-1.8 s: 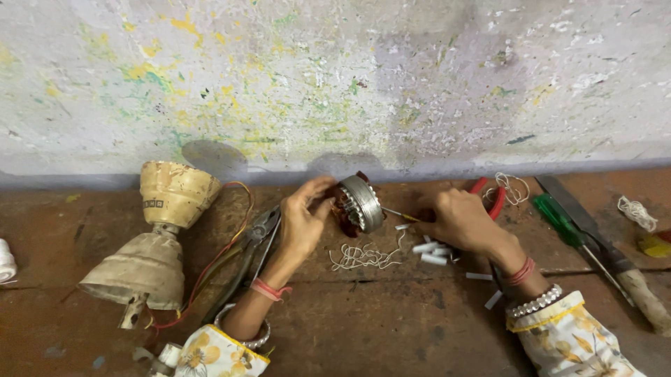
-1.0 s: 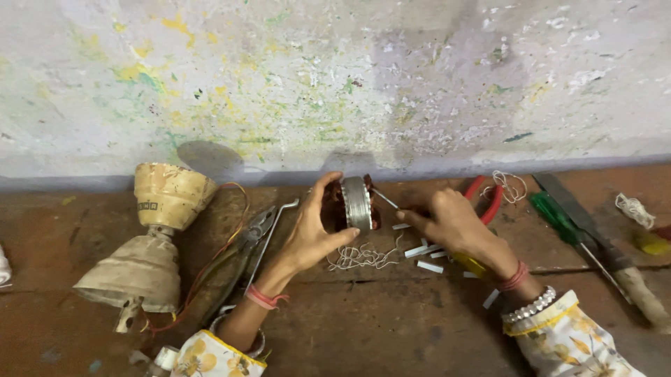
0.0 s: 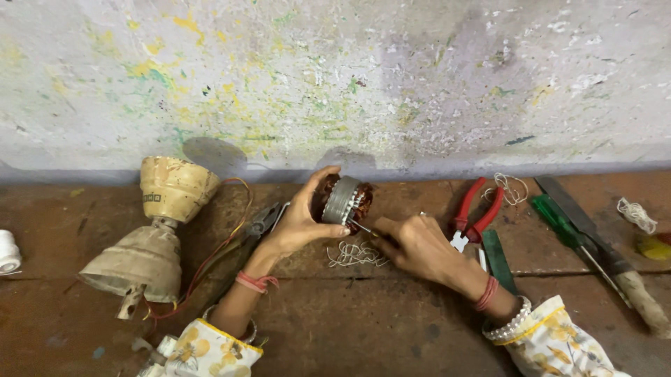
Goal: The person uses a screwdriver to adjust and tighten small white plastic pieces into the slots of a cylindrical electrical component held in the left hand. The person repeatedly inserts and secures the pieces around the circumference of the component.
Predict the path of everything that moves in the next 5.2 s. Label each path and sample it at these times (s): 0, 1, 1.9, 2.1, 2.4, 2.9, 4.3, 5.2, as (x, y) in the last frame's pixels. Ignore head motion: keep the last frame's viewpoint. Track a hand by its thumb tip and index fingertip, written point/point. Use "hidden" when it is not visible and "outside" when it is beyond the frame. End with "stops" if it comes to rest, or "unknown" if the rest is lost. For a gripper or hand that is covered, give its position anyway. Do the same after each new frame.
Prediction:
yellow-handled screwdriver: (404, 254) (418, 280) (418, 278) (418, 278) (418, 278) (421, 270) (408, 246) (407, 251)
left hand: (346, 236)/(340, 169) (344, 221)/(342, 197) (344, 209)/(346, 196) (345, 211)/(347, 198) (345, 210)/(347, 199) (351, 220)/(340, 199) (347, 221)/(340, 206) (342, 223)/(343, 204)
right hand: (379, 240)/(372, 227) (389, 250)/(383, 235) (408, 187)/(402, 194) (412, 182)/(403, 188) (426, 182)/(418, 189) (388, 246)/(409, 236) (388, 229)/(380, 220) (385, 230)/(381, 223)

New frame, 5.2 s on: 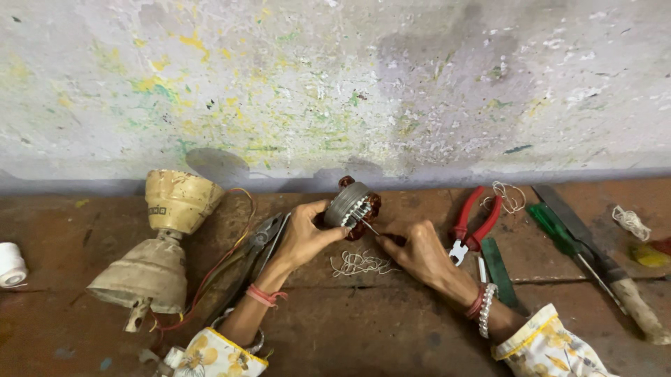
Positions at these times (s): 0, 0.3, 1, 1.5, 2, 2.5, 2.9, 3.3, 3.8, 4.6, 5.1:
cylindrical motor stator with copper windings: (352, 207) (353, 209) (352, 209) (353, 211) (356, 213) (356, 214) (355, 213) (357, 214) (356, 213) (358, 214) (371, 233)
yellow-handled screwdriver: (409, 260) (411, 263) (408, 264) (408, 265) (410, 268) (409, 269) (408, 267) (408, 269) (412, 276) (433, 260) (424, 271)
left hand: (344, 233)/(345, 214) (346, 233)/(348, 216) (344, 232)/(341, 217) (345, 236)/(343, 219) (348, 241)/(345, 221) (348, 242)/(344, 222) (348, 242)/(344, 220) (349, 242)/(344, 220) (349, 242)/(346, 222) (357, 235)/(344, 223) (352, 236)/(356, 208)
right hand: (387, 239)/(382, 231) (384, 240)/(384, 235) (380, 236)/(378, 228) (387, 240)/(384, 237) (386, 246)/(379, 236) (385, 246)/(378, 237) (388, 243)/(383, 235) (387, 245)/(384, 238) (385, 242)/(387, 248) (406, 225)/(404, 213) (402, 244)/(394, 223)

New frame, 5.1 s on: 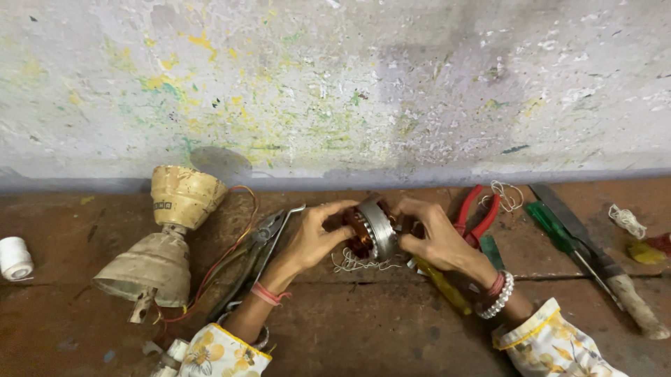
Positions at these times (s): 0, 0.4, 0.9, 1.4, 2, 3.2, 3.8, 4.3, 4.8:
cylindrical motor stator with copper windings: (371, 228) (366, 225) (363, 221) (359, 212) (360, 214) (361, 213) (360, 214) (359, 214) (359, 208)
yellow-handled screwdriver: (421, 264) (421, 264) (421, 264) (421, 264) (421, 264) (421, 264) (421, 264) (429, 257) (437, 244)
left hand: (353, 232)/(357, 204) (355, 242)/(352, 183) (356, 254)/(349, 210) (363, 247)/(343, 207) (365, 248)/(340, 196) (355, 247)/(339, 198) (352, 246)/(339, 202) (351, 247)/(340, 201) (356, 238)/(336, 192)
right hand: (402, 239)/(394, 219) (380, 252)/(377, 206) (393, 221)/(391, 197) (377, 237)/(374, 226) (379, 229)/(377, 226) (423, 212)/(422, 201) (399, 245)/(424, 234) (408, 227)/(406, 205) (406, 214)/(406, 223)

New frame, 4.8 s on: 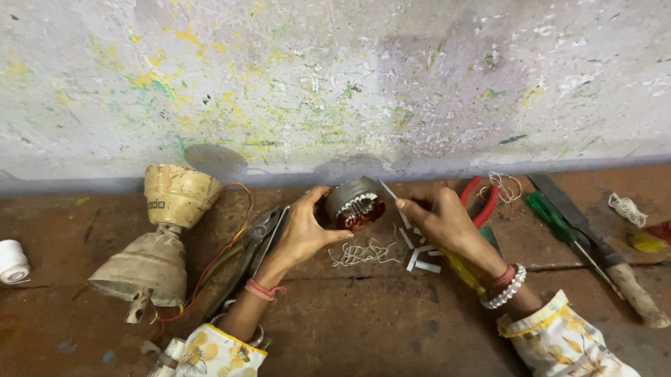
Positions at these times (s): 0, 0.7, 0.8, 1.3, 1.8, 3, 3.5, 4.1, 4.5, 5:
yellow-handled screwdriver: (433, 239) (411, 255) (410, 255) (404, 270) (400, 276) stops
right hand: (403, 209)/(403, 218) (379, 234)/(370, 218) (377, 234)/(370, 223) (381, 239)/(377, 231) (371, 237)/(368, 237) (369, 232)/(381, 242) (369, 237)/(369, 235) (369, 233)/(375, 239) (369, 235)/(374, 239) (370, 234)/(378, 243)

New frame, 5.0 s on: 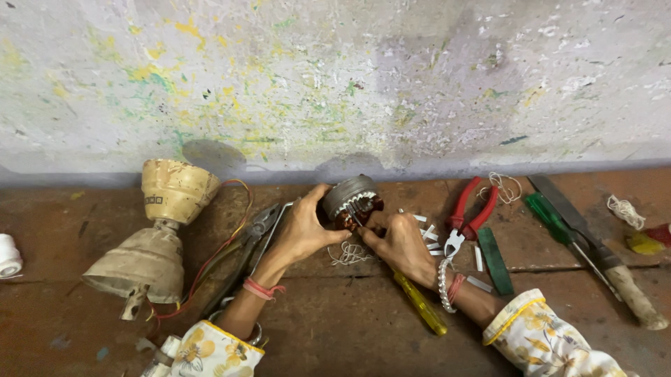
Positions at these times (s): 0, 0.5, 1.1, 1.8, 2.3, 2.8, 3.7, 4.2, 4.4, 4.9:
yellow-handled screwdriver: (395, 272) (395, 273) (397, 272) (416, 292) (415, 298) stops
left hand: (349, 235)/(334, 192) (349, 236)/(336, 193) (347, 234)/(336, 193) (322, 209)/(324, 180) (324, 204)/(321, 183) (354, 224)/(339, 196) (356, 245)/(344, 202) (359, 244)/(346, 202) stops
right hand: (368, 232)/(377, 241) (365, 231)/(366, 230) (369, 231)/(370, 230) (377, 262)/(379, 261) (373, 228)/(374, 224) (380, 222)/(373, 211) (376, 223)/(381, 218) (380, 225)/(379, 216) (373, 225)/(379, 217) (372, 226)/(381, 215)

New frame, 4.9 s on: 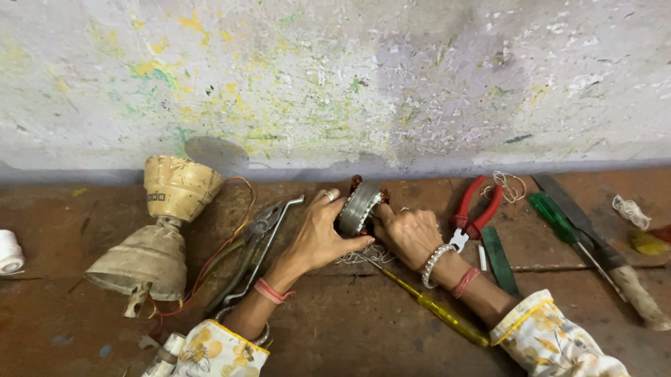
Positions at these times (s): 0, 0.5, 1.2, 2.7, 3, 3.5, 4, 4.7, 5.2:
cylindrical motor stator with copper windings: (361, 208) (360, 209) (361, 209) (359, 211) (358, 209) (357, 207) (350, 210) (346, 214) (356, 205)
yellow-handled screwdriver: (420, 298) (420, 298) (420, 298) (420, 298) (420, 298) (420, 298) (420, 298) (427, 291) (422, 280)
small white plastic piece: hidden (391, 226) (414, 209) (407, 208) stops
left hand: (368, 242)/(353, 200) (366, 243)/(352, 199) (367, 244)/(350, 201) (325, 203)/(335, 168) (338, 209)/(334, 177) (356, 218)/(339, 188) (347, 219)/(334, 205) (338, 223)/(332, 211) (354, 215)/(343, 195)
right hand: (377, 225)/(386, 214) (410, 223)/(410, 210) (415, 215)/(420, 195) (364, 248)/(376, 225) (394, 221)/(391, 203) (392, 216)/(388, 183) (372, 280)/(381, 245) (384, 258)/(381, 244) (387, 242)/(375, 230)

